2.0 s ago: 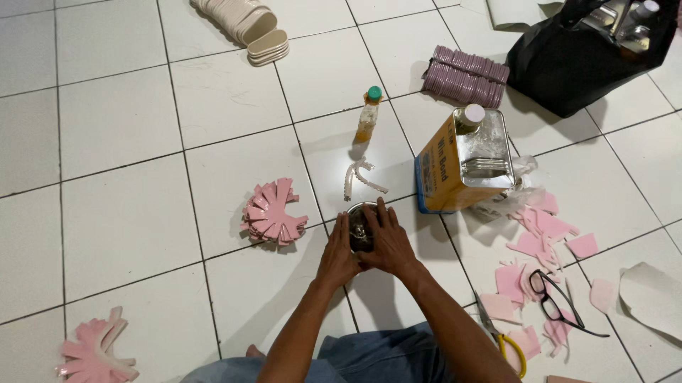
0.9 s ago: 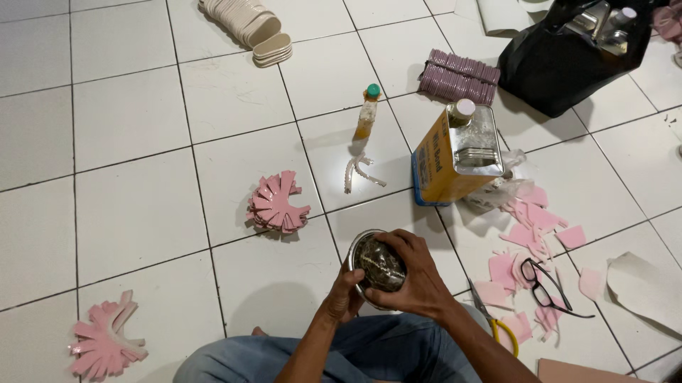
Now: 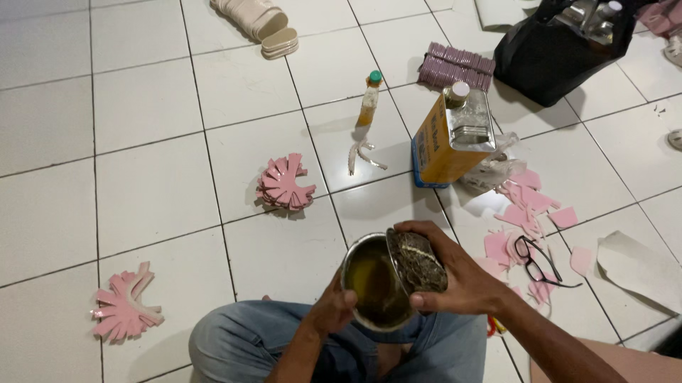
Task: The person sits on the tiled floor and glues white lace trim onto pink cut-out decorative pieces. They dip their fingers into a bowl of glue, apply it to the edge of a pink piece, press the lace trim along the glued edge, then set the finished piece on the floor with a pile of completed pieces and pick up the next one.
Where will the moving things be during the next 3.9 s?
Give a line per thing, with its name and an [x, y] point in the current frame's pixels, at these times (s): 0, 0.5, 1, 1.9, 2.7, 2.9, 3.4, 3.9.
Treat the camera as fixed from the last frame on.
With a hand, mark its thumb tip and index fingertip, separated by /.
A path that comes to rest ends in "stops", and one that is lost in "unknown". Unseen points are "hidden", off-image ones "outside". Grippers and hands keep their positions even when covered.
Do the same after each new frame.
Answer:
steel bowl of yellow glue: [378, 282] [352, 267] [366, 242] [380, 243] [380, 243] [380, 243] [411, 240] [425, 238]
empty steel bowl with dried residue: [418, 263] [501, 209] [480, 192] [472, 176] stops
clear plastic bag of trims: [492, 170] [492, 170] [492, 170] [533, 186] [393, 160] [402, 161] stops
yellow Win Bond glue can: [453, 138] [453, 138] [453, 138] [453, 138] [453, 138] [453, 138] [488, 143] [524, 150]
left hand: [356, 287]/[363, 259] [316, 268]/[344, 259] [339, 232]/[355, 234] [356, 233]/[351, 232] [355, 189]/[358, 166] [355, 216]/[349, 210] [394, 226]/[394, 220] [388, 230]/[379, 225]
right hand: [413, 299]/[401, 227] [552, 223]/[514, 202] [467, 204]/[460, 205] [567, 154]/[571, 153] [421, 172]/[422, 167] [447, 159]/[456, 145] [483, 170]/[513, 134] [509, 162]/[572, 132]

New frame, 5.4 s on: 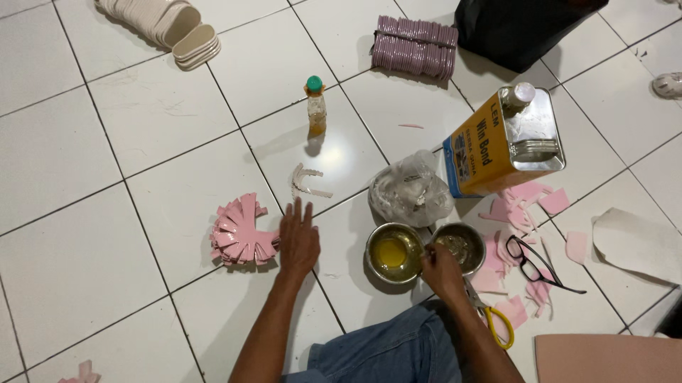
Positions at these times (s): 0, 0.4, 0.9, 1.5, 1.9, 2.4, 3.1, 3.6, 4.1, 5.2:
steel bowl of yellow glue: [394, 253] [370, 248] [375, 244] [360, 209] stops
clear plastic bag of trims: [410, 191] [410, 191] [442, 220] [446, 215] stops
small bunch of white lace trims: [306, 183] [306, 183] [306, 183] [306, 177] [310, 224] [305, 228] stops
small pile of lace-trimmed pink cut-outs: [81, 374] [81, 374] [81, 374] [81, 374] [81, 374] [81, 374] [81, 374] [81, 374] [61, 374] outside
left hand: [316, 225]/[309, 198] [342, 258]/[342, 251] [352, 245]/[349, 250] [327, 198]/[316, 174] [331, 247]/[311, 219] [339, 326]/[314, 292] [304, 344]/[313, 311] outside [75, 382]/outside [243, 309]/[236, 297]
right hand: [417, 249]/[424, 242] [416, 212]/[453, 195] [488, 248]/[489, 237] [398, 256]/[402, 242] [379, 226]/[382, 221] [396, 325]/[388, 303] outside/[311, 338] [381, 317]/[370, 292] [340, 295]/[335, 271] [278, 255]/[281, 232]

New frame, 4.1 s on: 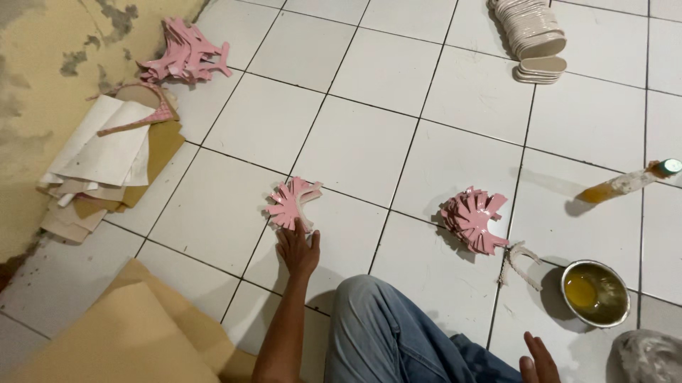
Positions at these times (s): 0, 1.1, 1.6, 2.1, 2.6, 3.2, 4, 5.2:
clear plastic bag of trims: [650, 360] [650, 360] [650, 360] [650, 360] [650, 360] outside outside outside
single pink branched cut-out: hidden [484, 225] [473, 251] [463, 305] [456, 299] [462, 299] [432, 295] [427, 293]
left hand: [323, 218]/[294, 199] [434, 276]/[430, 263] [429, 265]/[417, 251] [457, 292]/[460, 292] [448, 288]/[453, 288] [455, 286]/[460, 283] [430, 283]/[433, 278] [428, 281]/[430, 275]
right hand: [523, 345]/[526, 322] [498, 267]/[513, 253] [489, 280]/[487, 274] [489, 331]/[482, 321] [538, 362]/[538, 351] outside outside outside

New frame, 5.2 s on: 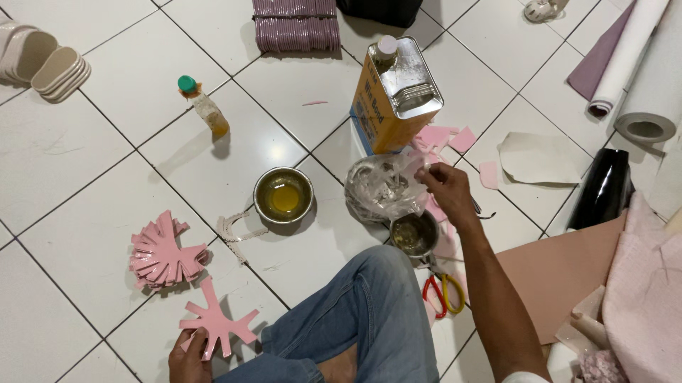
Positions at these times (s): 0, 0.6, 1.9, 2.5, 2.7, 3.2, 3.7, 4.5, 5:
single pink branched cut-out: [216, 322] [220, 317] [215, 315] [219, 313] [218, 313] [222, 316] [225, 315] [241, 338] outside
single curved white lace trim: hidden [380, 216] [294, 243] stops
left hand: [201, 319]/[203, 309] [206, 316]/[213, 312] [204, 312]/[212, 306] [207, 313]/[214, 305] [206, 316]/[214, 308] [212, 318]/[218, 308] [214, 319]/[218, 308] [239, 336]/[232, 311] [240, 375]/[239, 346]
right hand: [420, 170]/[419, 173] [389, 202]/[383, 201] [275, 278]/[274, 255] [310, 244]/[318, 229] [308, 240]/[313, 232] [271, 215]/[283, 192] [276, 218]/[287, 200] [247, 283]/[246, 244] [269, 326]/[252, 302]

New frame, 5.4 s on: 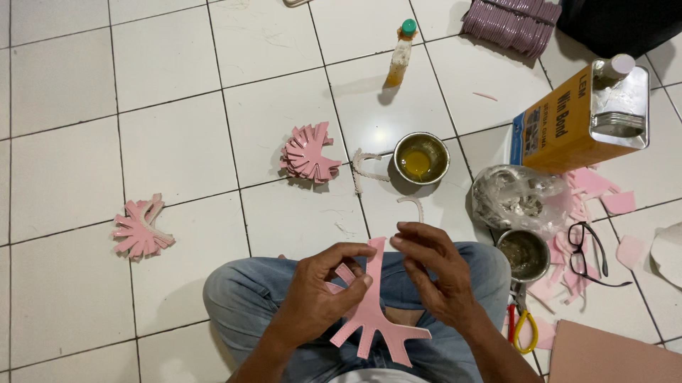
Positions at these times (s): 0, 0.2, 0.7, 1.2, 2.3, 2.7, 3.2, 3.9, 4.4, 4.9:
single pink branched cut-out: [370, 313] [348, 261] [350, 247] [359, 231] [359, 224] stops
single curved white lace trim: [418, 205] [418, 205] [419, 208] [402, 217] [360, 227] [380, 234] [388, 251] [388, 260] [389, 256] [384, 245]
left hand: [367, 280]/[372, 255] [339, 238]/[338, 229] [341, 228]/[341, 224] [353, 226]/[350, 213] [357, 231]/[359, 223] [373, 238]/[375, 225] [383, 252]/[383, 235] [380, 251]/[371, 222] [380, 248]/[367, 217] [372, 237]/[362, 211]
right hand: [409, 258]/[402, 240] [438, 210]/[447, 198] [416, 208]/[427, 201] [413, 214]/[419, 201] [415, 192]/[427, 188] [407, 246]/[394, 226] [415, 243]/[403, 221] [405, 261]/[396, 232] [410, 268]/[394, 243] [393, 281]/[401, 242]

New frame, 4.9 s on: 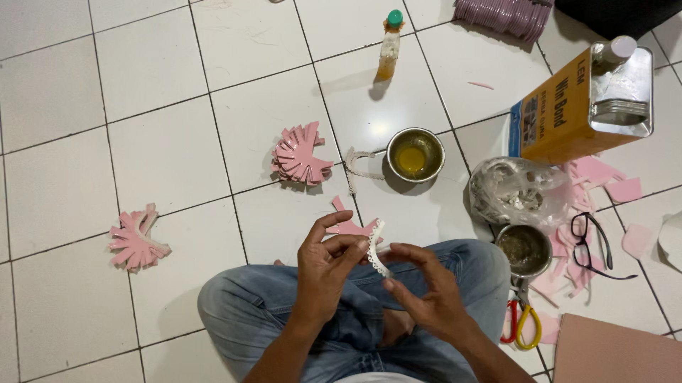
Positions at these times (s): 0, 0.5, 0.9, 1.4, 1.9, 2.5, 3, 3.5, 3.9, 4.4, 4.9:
single curved white lace trim: [374, 249] [380, 246] [379, 248] [383, 250] [356, 252] [341, 244] [347, 230] [362, 240] [339, 228] [356, 223] [353, 217]
left hand: [362, 242]/[352, 214] [371, 257]/[354, 218] [372, 257]/[352, 217] [375, 259]/[356, 219] [347, 255]/[344, 232] [331, 249]/[328, 230] [339, 233]/[334, 214] [355, 239]/[347, 217] [323, 225]/[322, 213] [352, 230]/[356, 224] [351, 220]/[349, 218]
right hand: [385, 285]/[393, 245] [383, 278]/[393, 239] [410, 270]/[396, 240] [407, 278]/[389, 252] [422, 186]/[435, 162] [396, 171]/[412, 150] [400, 197]/[409, 186] [371, 265]/[393, 221] [401, 239]/[427, 205] [367, 235]/[378, 202] [370, 235]/[382, 203]

